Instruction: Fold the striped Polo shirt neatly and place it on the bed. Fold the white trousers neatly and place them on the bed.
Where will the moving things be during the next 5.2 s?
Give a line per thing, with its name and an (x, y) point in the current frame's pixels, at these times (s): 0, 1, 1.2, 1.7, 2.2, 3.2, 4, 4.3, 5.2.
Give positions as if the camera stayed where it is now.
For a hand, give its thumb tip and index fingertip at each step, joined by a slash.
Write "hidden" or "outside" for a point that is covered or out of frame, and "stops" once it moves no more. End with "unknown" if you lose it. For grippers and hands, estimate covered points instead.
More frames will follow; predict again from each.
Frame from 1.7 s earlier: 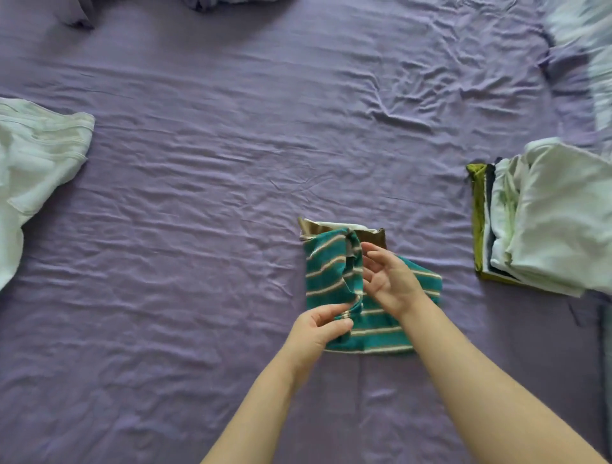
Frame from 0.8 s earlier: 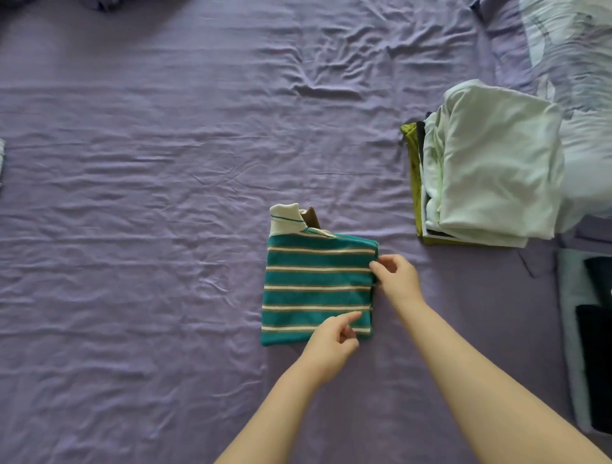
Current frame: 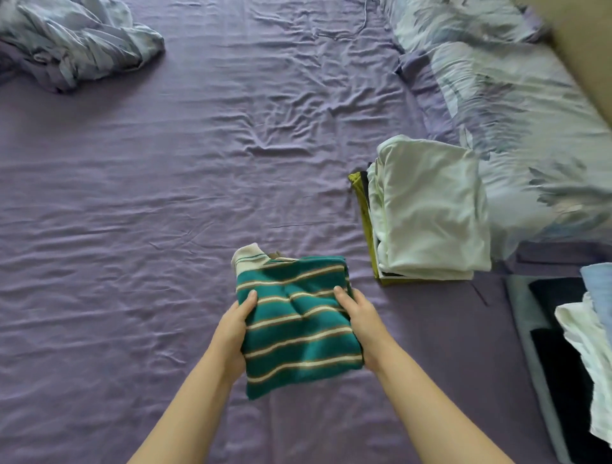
green striped polo shirt: (296, 320) (438, 205) stops
left hand: (258, 292)/(268, 294) (401, 218)/(392, 192) (405, 251)/(394, 226) (254, 350)/(255, 327) unknown
right hand: (334, 289)/(327, 290) (479, 207)/(486, 188) (480, 224)/(483, 202) (315, 309)/(311, 278) outside outside outside outside unknown

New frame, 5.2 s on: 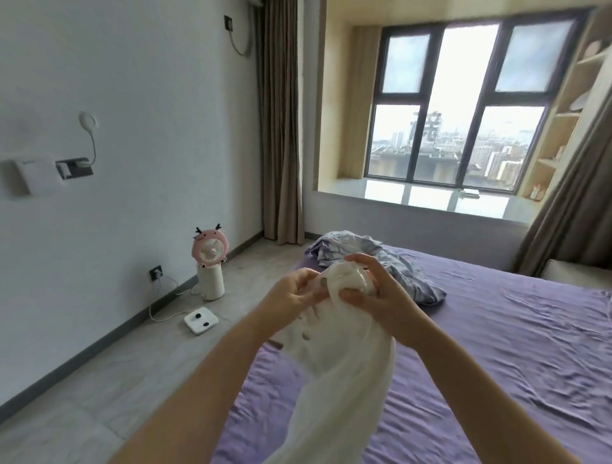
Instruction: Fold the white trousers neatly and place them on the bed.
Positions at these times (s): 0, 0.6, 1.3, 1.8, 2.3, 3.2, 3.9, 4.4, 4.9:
white trousers: (339, 373) outside hidden outside outside outside outside outside outside
left hand: (332, 287)/(331, 284) (528, 288)/(520, 306) outside outside outside (610, 386)/(581, 356) (602, 363)/(579, 354) outside outside
right hand: (340, 296)/(340, 262) (581, 303)/(571, 290) outside outside outside outside outside outside outside

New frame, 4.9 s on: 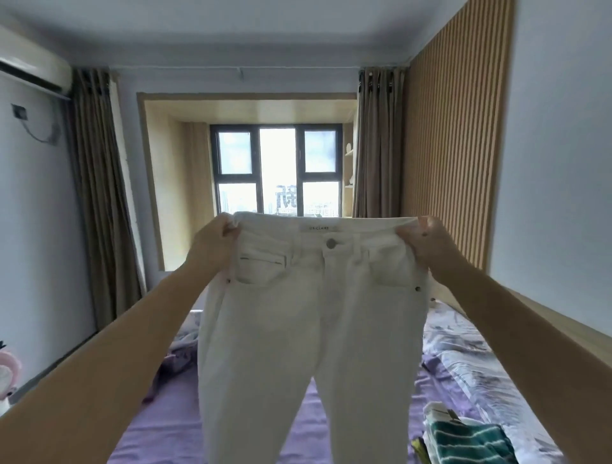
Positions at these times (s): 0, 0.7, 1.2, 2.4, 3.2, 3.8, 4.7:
white trousers: (316, 340) (316, 306) (313, 314) (246, 313) (255, 360) (228, 378) outside
left hand: (235, 225)/(232, 234) (237, 185)/(227, 205) (294, 212)/(293, 223) (152, 216)/(127, 215) (317, 265)/(275, 261) (263, 265)/(218, 264) (343, 370)/(287, 367)
right hand: (395, 225)/(402, 227) (377, 203)/(384, 210) (296, 221)/(308, 218) (271, 266)/(274, 264) (326, 353)/(319, 356) (286, 344)/(278, 324) (412, 388)/(416, 402)

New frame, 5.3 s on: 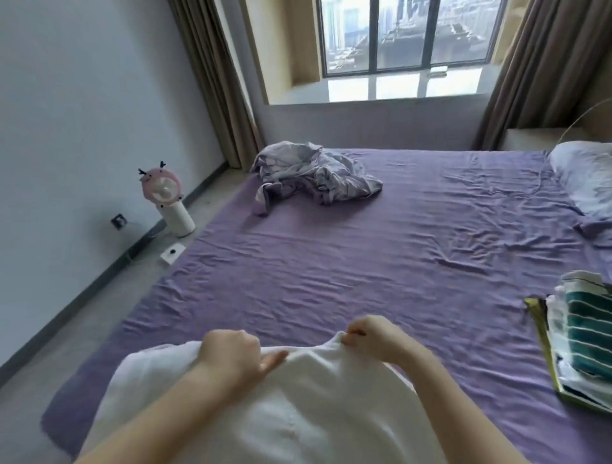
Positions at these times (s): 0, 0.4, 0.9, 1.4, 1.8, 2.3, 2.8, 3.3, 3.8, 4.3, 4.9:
white trousers: (301, 407) (290, 411) (317, 394) (346, 420) (376, 411) (392, 411) (387, 398) (389, 402) (382, 408) (373, 399) (361, 399)
left hand: (290, 349)/(253, 345) (267, 363)/(243, 367) (307, 352)/(315, 339) (375, 379)/(376, 373) (400, 379)/(399, 369) (412, 372)/(409, 366) outside (480, 430)/(473, 437) outside outside outside
right hand: (342, 333)/(349, 345) (309, 353)/(312, 366) (340, 368)/(339, 356) (448, 438)/(458, 438) (487, 421)/(491, 408) (534, 440)/(538, 437) outside outside outside outside outside

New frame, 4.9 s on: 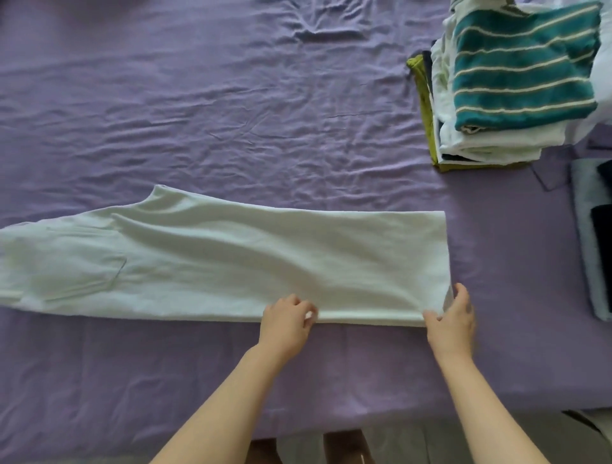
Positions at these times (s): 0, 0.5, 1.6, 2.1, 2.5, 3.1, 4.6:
white trousers: (229, 263) (223, 262) (151, 259) (124, 249) (150, 267) (292, 265) (287, 264)
left hand: (311, 309)/(314, 307) (213, 299)/(198, 264) (50, 282)/(17, 276) (0, 269)/outside (109, 242)/(86, 200) (220, 267)/(215, 240) (172, 245)/(149, 204)
right hand: (428, 312)/(455, 286) (276, 296)/(268, 276) (114, 219)/(136, 200) (93, 265)/(108, 227) (147, 186)/(152, 206) (275, 259)/(285, 237) (245, 261)/(257, 231)

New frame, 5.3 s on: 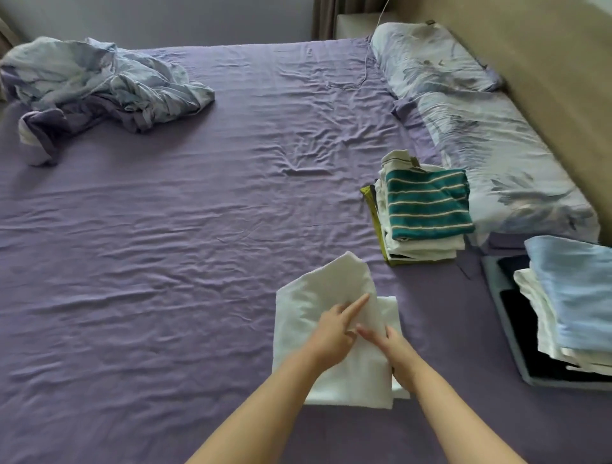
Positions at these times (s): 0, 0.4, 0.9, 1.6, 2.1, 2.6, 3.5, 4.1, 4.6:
green striped polo shirt: (428, 202) (428, 202) (428, 202) (428, 202) (428, 202) (428, 202) (428, 202) (418, 210) (432, 216)
white trousers: (333, 335) (342, 344) (343, 341) (524, 278) outside (576, 294) (569, 272) stops
stack of folded white and olive clothes: (419, 244) (419, 244) (419, 244) (419, 244) (419, 244) (419, 244) (419, 244) (420, 251) (437, 261)
left hand: (353, 327)/(365, 294) (302, 351)/(290, 325) (311, 338)/(303, 338) (496, 301)/(491, 278) outside (602, 325)/(601, 304) (420, 207)/(395, 198) (403, 201)/(368, 217) (420, 211)/(415, 231)
right hand: (355, 326)/(354, 321) (397, 340)/(394, 337) (387, 356)/(389, 351) outside outside outside (457, 200)/(469, 190) (435, 207)/(434, 209) (452, 215)/(440, 220)

